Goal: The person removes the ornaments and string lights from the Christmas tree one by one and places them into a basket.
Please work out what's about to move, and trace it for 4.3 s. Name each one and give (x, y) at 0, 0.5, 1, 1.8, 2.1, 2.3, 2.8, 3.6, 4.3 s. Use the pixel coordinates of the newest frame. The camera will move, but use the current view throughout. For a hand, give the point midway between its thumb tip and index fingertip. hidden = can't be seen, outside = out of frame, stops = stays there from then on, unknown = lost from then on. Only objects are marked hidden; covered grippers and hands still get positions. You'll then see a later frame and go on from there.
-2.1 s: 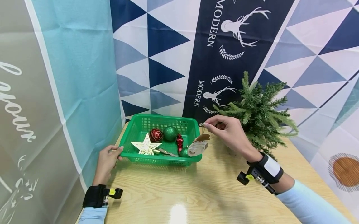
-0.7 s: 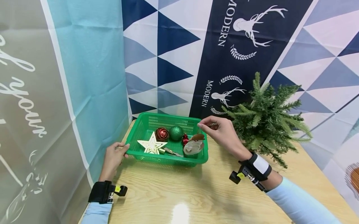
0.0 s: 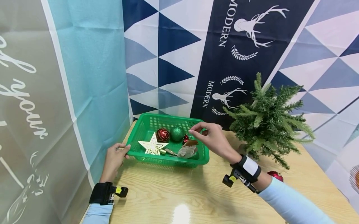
wooden snowman ornament: (188, 149) (188, 150) (184, 147) (176, 154) (175, 153) (177, 153) (176, 145) stops
right hand: (196, 133) (191, 135) (188, 133) (185, 142) (187, 139) (188, 137) (190, 133) (273, 189) (289, 171)

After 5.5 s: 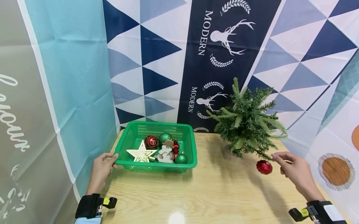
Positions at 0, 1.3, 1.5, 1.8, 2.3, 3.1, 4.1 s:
red ribbed ball ornament: (264, 167) (255, 168) (256, 170) (251, 166) (242, 163) (229, 157) (219, 154)
right hand: (278, 156) (272, 156) (271, 155) (268, 153) (257, 149) (243, 144) (231, 140)

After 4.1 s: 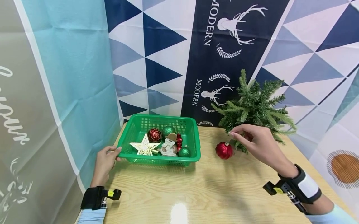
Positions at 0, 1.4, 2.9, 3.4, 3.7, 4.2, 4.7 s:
red ribbed ball ornament: (224, 151) (211, 149) (198, 151) (194, 150) (191, 149) (187, 150) (184, 150)
right hand: (237, 136) (223, 134) (209, 136) (204, 136) (200, 135) (195, 136) (191, 137)

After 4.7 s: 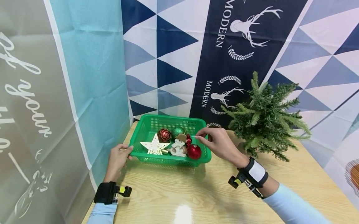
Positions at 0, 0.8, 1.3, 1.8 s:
red ribbed ball ornament: (194, 152) (188, 150) (182, 150) (174, 151)
right hand: (201, 139) (194, 140) (189, 145) (182, 153)

